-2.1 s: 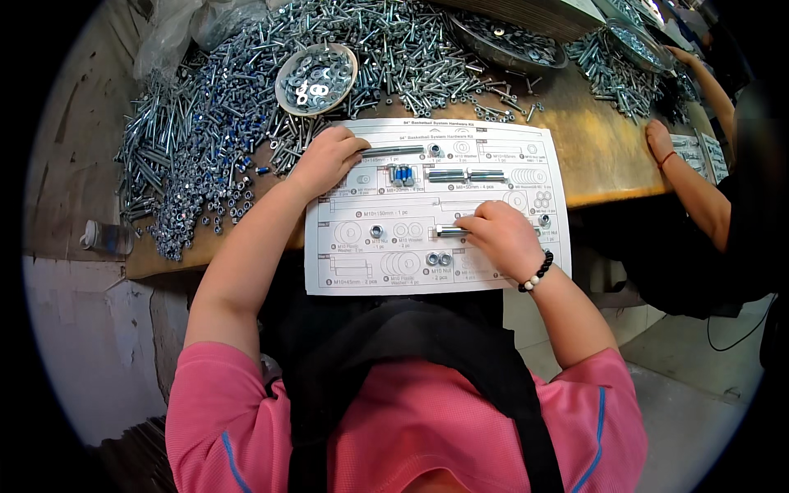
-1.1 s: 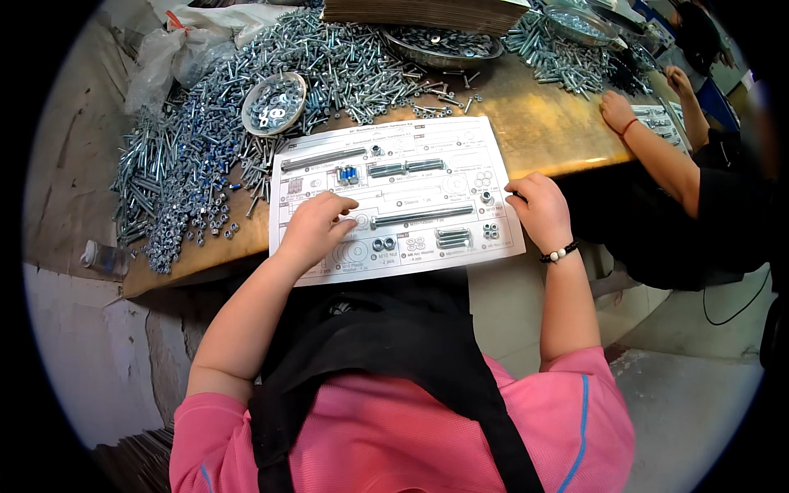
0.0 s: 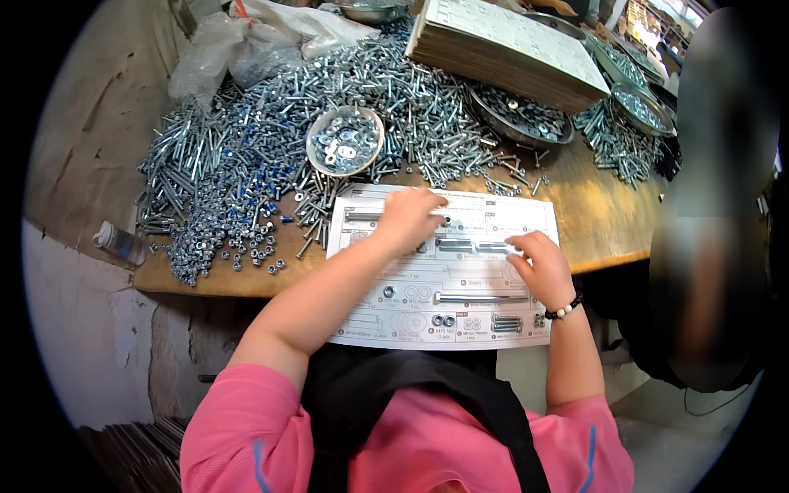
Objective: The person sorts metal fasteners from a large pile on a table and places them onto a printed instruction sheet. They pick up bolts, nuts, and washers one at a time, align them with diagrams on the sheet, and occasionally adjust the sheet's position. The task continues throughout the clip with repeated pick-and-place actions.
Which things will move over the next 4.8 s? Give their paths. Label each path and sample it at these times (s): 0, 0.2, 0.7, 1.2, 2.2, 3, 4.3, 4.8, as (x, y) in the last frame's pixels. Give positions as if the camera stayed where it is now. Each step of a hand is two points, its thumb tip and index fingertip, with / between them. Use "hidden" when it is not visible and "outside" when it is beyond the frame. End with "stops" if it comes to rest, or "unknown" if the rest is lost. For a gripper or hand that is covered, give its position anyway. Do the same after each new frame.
long steel bolt: (380, 218) (392, 219) (397, 219) (391, 219) stops
flat steel washer: hidden hidden hidden hidden (349, 126) (341, 128) (407, 287) (409, 291)
flat steel washer: hidden hidden hidden hidden (358, 124) (350, 128) (418, 287) (421, 291)
left hand: (437, 219)/(441, 208) (418, 218)/(423, 210) (399, 232)/(402, 217) (405, 251)/(409, 219) (345, 145)/(344, 142) (344, 134)/(349, 125) (408, 290)/(408, 287) (399, 301)/(410, 295)
right hand: (510, 259)/(510, 245) (494, 252)/(492, 242) (462, 252)/(462, 239) (437, 245)/(437, 240) (376, 136)/(371, 134) (352, 136)/(357, 133) (428, 291)/(424, 287) (441, 295)/(432, 294)

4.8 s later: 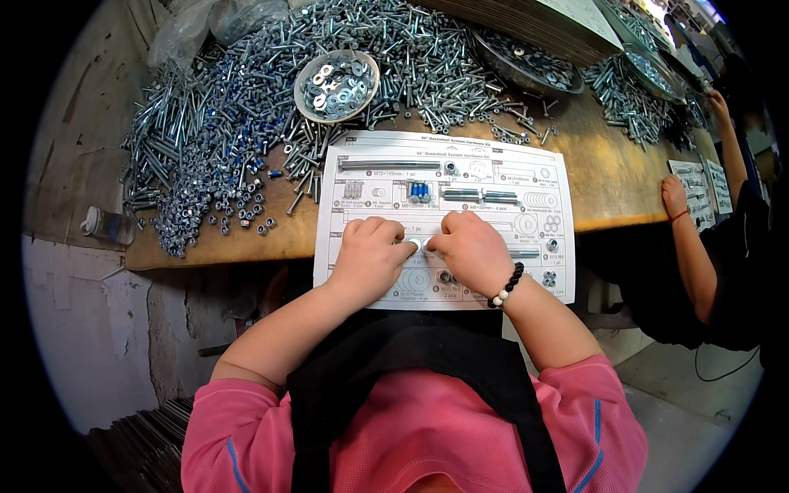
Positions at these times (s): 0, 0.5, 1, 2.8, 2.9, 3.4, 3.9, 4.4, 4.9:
handful of steel washers: hidden hidden (562, 78) (580, 193) (572, 194) (484, 207) hidden hidden hidden
left hand: (399, 257)/(411, 250) (391, 247)/(403, 241) (377, 231)/(388, 223) (464, 185)/(472, 174) (464, 184)/(472, 172) (481, 229)/(496, 188) (323, 230)/(321, 208) (309, 221)/(310, 201) (303, 211)/(307, 194)
right hand: (445, 249)/(436, 248) (515, 155)/(506, 147) (564, 90)/(564, 74) (590, 166)/(584, 162) (584, 167)/(578, 163) (503, 187)/(477, 168) (588, 284)/(587, 266) (570, 301)/(570, 278) (571, 302)/(570, 283)

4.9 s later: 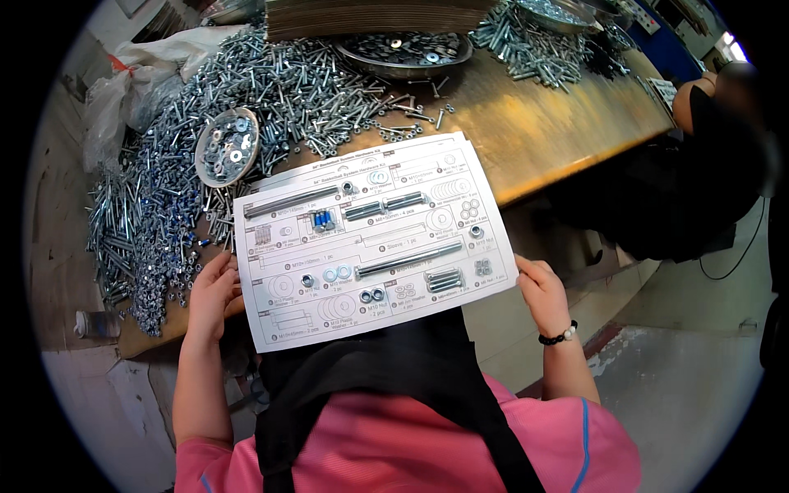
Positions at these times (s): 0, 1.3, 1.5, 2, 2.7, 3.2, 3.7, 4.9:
printed instruction sheet: (370, 239) (467, 216) (480, 208) (518, 184) (532, 163) (622, 126) stops
long steel bolt: (291, 202) (291, 202) (291, 202) (291, 202) (291, 202) (291, 202) (291, 202) (481, 119)
handful of steel washers: hidden hidden (634, 182) (638, 159) hidden hidden hidden hidden
few short steel bolts: hidden hidden hidden hidden hidden hidden (396, 126) (372, 123)
left hand: (232, 270)/(235, 252) (332, 253)/(323, 216) (357, 242)/(346, 207) (450, 216)/(435, 182) (473, 190)/(458, 165) (398, 130)/(404, 118) (392, 140)/(397, 134) (374, 129)/(371, 121)
right hand: (521, 278)/(514, 258) (589, 182)/(583, 170) (639, 162)/(634, 162) (637, 134)/(632, 129) (617, 156)/(628, 164) (629, 161)/(631, 158) (546, 99)/(545, 91) (488, 131)/(485, 125)

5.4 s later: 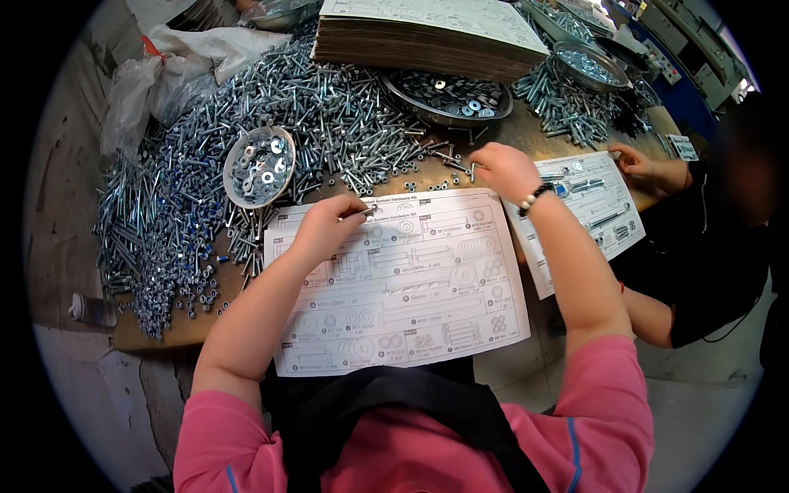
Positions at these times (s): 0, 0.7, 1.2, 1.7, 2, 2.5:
few short steel bolts: (367, 211) (336, 236) (314, 254) (309, 249) (365, 263) (465, 313)
pair of short steel bolts: (472, 170) (444, 150) (536, 220) (524, 273) (531, 274) (495, 291)
left hand: (362, 220)/(362, 210) (360, 231)/(365, 217) (311, 264)/(313, 253) (313, 258)/(312, 247) (358, 272)/(366, 258) (456, 321)/(453, 313)
right hand: (477, 171)/(476, 161) (451, 160)/(452, 158) (533, 225)/(526, 218) (524, 272)/(517, 265) (529, 275)/(526, 267) (495, 297)/(497, 286)

